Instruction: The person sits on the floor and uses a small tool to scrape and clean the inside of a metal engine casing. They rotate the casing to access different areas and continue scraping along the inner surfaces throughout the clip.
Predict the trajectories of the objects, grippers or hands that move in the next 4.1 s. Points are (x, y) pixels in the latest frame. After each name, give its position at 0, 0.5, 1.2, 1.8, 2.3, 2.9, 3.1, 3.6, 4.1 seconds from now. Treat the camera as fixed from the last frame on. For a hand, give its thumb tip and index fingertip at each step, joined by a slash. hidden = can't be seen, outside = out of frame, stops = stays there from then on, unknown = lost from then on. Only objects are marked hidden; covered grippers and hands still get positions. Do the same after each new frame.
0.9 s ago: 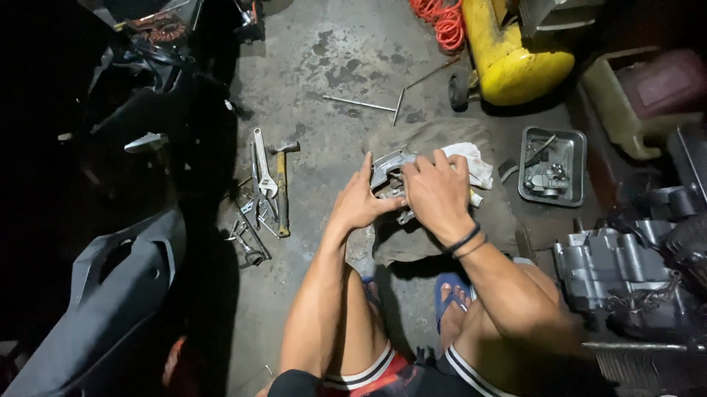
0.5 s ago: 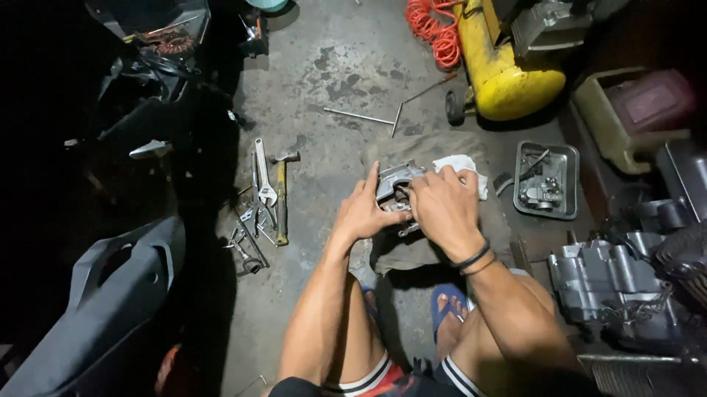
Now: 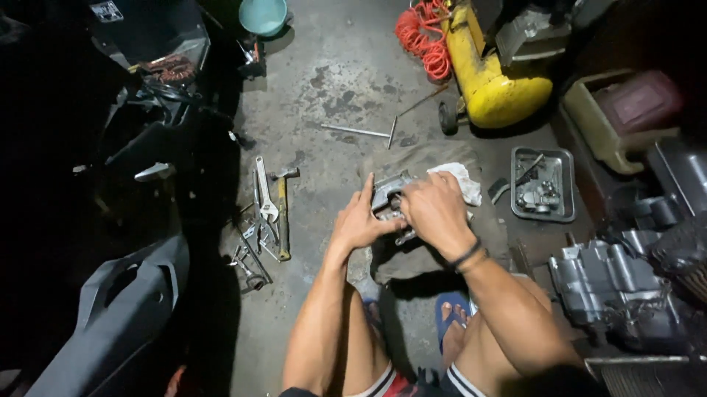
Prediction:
small scraping tool: (398, 197) (400, 195) (403, 198) (403, 198) (397, 196) (396, 198) (397, 202) (386, 206) (401, 194)
right hand: (402, 200)/(411, 199) (406, 198)/(414, 197) (408, 205)/(417, 204) (411, 203)/(418, 204) (403, 202)/(410, 203) (405, 202)/(409, 205) (405, 210)/(411, 211) (393, 218)/(392, 208) (406, 197)/(404, 191)

